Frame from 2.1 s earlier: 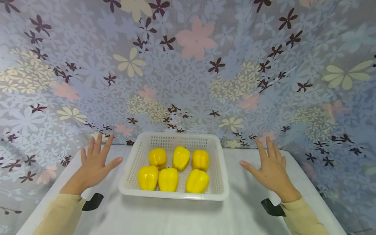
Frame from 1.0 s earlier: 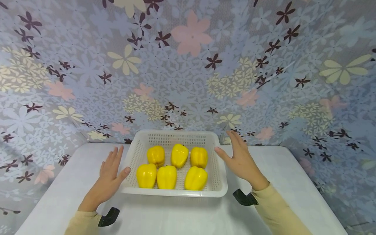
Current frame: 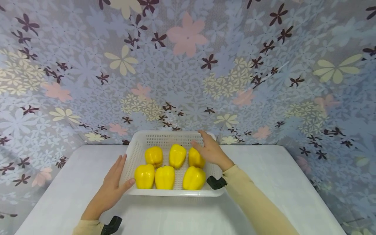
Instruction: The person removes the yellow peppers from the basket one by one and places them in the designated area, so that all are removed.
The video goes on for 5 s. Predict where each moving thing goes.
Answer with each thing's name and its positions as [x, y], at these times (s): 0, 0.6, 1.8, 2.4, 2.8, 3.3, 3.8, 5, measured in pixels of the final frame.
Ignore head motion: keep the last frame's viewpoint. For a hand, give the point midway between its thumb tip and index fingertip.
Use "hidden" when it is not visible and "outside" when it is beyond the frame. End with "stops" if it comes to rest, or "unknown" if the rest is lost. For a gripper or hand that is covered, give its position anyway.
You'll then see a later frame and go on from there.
yellow bell pepper: [196, 157] [196, 157] [195, 157] [193, 155] [193, 153] [196, 150] [202, 148] [222, 147]
right hand: [200, 136] [193, 144] [196, 155] [194, 153] [195, 150] [199, 147] [206, 145] [227, 144]

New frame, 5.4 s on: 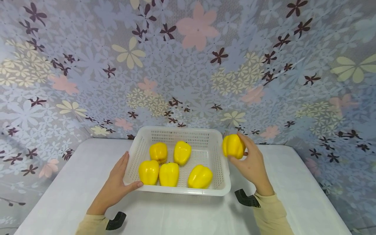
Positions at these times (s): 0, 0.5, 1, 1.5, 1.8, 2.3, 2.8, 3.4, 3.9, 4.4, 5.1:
yellow bell pepper: [233, 146] [237, 147] [238, 148] [236, 152] [235, 153] [235, 155] stops
right hand: [238, 143] [241, 143] [242, 146] [240, 149] [240, 150] [239, 152] [238, 152] [238, 151] [239, 150] [239, 145] [228, 140]

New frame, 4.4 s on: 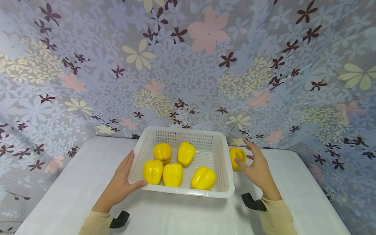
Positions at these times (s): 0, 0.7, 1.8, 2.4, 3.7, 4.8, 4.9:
right hand: [243, 148] [233, 143] [206, 133] [195, 134] [187, 148] stops

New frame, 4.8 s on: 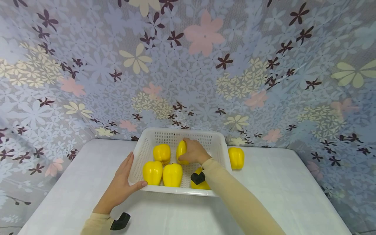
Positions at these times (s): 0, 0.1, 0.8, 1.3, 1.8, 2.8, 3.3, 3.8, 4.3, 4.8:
yellow bell pepper: [183, 152] [183, 151] [185, 147] [189, 145] [196, 147] [219, 151] [230, 153] [240, 154] [249, 154] [255, 153]
right hand: [185, 148] [185, 147] [188, 142] [192, 141] [200, 144] [224, 147] [235, 149] [245, 151] [253, 150] [258, 149]

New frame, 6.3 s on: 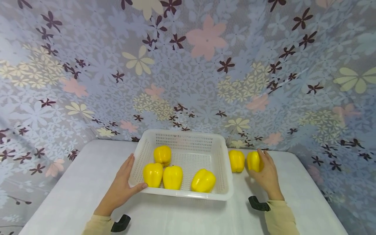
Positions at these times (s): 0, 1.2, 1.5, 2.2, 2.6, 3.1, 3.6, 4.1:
right hand: [259, 159] [258, 158] [259, 159] [260, 152] [248, 147] [226, 146] [207, 143] [196, 139]

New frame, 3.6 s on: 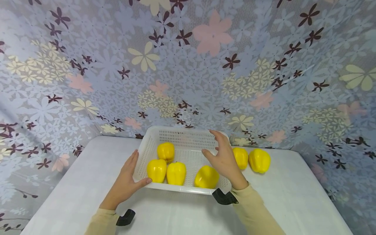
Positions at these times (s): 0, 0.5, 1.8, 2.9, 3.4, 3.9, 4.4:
right hand: [211, 140] [199, 136] [174, 137] [166, 147] [166, 150] stops

